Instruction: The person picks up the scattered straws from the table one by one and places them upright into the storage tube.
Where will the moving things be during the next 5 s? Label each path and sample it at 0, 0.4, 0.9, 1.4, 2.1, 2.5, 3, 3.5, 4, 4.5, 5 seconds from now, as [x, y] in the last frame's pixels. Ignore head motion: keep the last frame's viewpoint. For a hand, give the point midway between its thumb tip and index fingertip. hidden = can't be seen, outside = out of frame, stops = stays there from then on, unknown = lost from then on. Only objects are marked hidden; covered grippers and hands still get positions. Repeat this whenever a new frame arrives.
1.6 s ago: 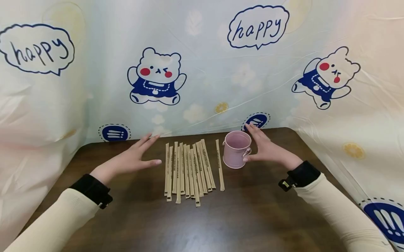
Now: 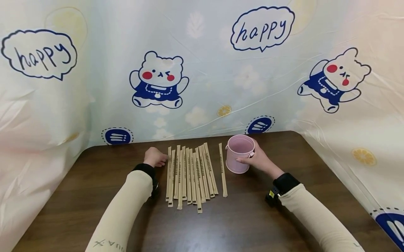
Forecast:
straw in brown paper wrapper: [169, 174] [168, 174] [165, 173] [163, 168] [171, 152] [178, 135] [191, 111] [222, 94] [240, 104] [243, 122] [245, 130]
left hand: [161, 159] [162, 160] [161, 159] [161, 153] [167, 136] [174, 121] [187, 98] [219, 82] [238, 94] [241, 114] [242, 127]

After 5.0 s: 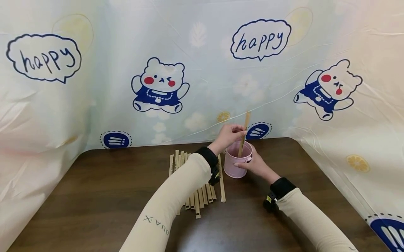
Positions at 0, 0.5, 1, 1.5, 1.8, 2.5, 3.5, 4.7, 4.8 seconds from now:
straw in brown paper wrapper: [171, 165] [171, 165] [171, 165] [171, 165] [171, 165] [171, 165] [170, 183] [165, 181] [166, 180]
left hand: [241, 133] [238, 137] [238, 136] [229, 117] [203, 99] [169, 131] [165, 167] [161, 164] [162, 163]

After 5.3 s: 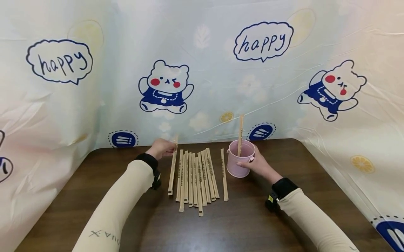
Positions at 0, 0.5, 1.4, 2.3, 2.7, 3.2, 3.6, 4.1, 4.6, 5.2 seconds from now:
straw in brown paper wrapper: [173, 166] [181, 133] [219, 104] [244, 121] [244, 131] [243, 136] stops
left hand: [170, 147] [178, 114] [217, 89] [242, 111] [241, 124] [238, 134] [237, 137] [235, 123] [203, 106] [178, 130]

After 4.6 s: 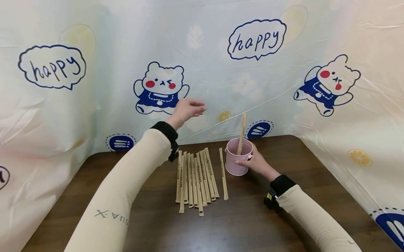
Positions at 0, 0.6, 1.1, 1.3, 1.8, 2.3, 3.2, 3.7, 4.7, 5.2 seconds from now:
straw in brown paper wrapper: [179, 176] [179, 176] [179, 176] [179, 176] [179, 176] [176, 175] [171, 177] [177, 159] [207, 98] [229, 106]
left hand: [199, 106] [175, 131] [175, 148] [175, 154] [173, 161] [173, 162] [170, 163] [172, 143] [200, 85] [223, 94]

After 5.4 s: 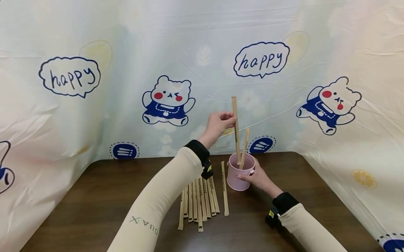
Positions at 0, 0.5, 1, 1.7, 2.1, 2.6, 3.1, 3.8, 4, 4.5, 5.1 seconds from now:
straw in brown paper wrapper: [237, 131] [242, 145] [244, 150] stops
straw in brown paper wrapper: [182, 206] [182, 206] [182, 206] [182, 206] [182, 206] [182, 206] [182, 206] [182, 206] [183, 198] [181, 198] [182, 181]
left hand: [231, 117] [237, 138] [238, 148] [232, 142] [213, 127] [189, 142] [178, 166] [178, 179] [178, 178] [178, 176] [177, 157]

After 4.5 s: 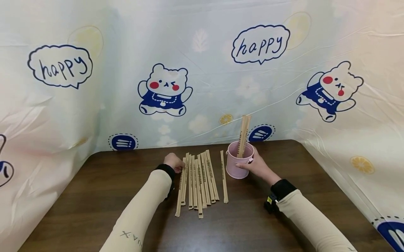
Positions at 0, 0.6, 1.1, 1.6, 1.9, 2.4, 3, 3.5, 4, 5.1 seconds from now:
straw in brown paper wrapper: [181, 187] [181, 171] [193, 138] [222, 111] [237, 122] [241, 132] [238, 136] stops
left hand: [177, 166] [176, 147] [185, 116] [214, 92] [231, 102] [237, 119] [235, 130] [217, 119] [189, 129] [179, 163]

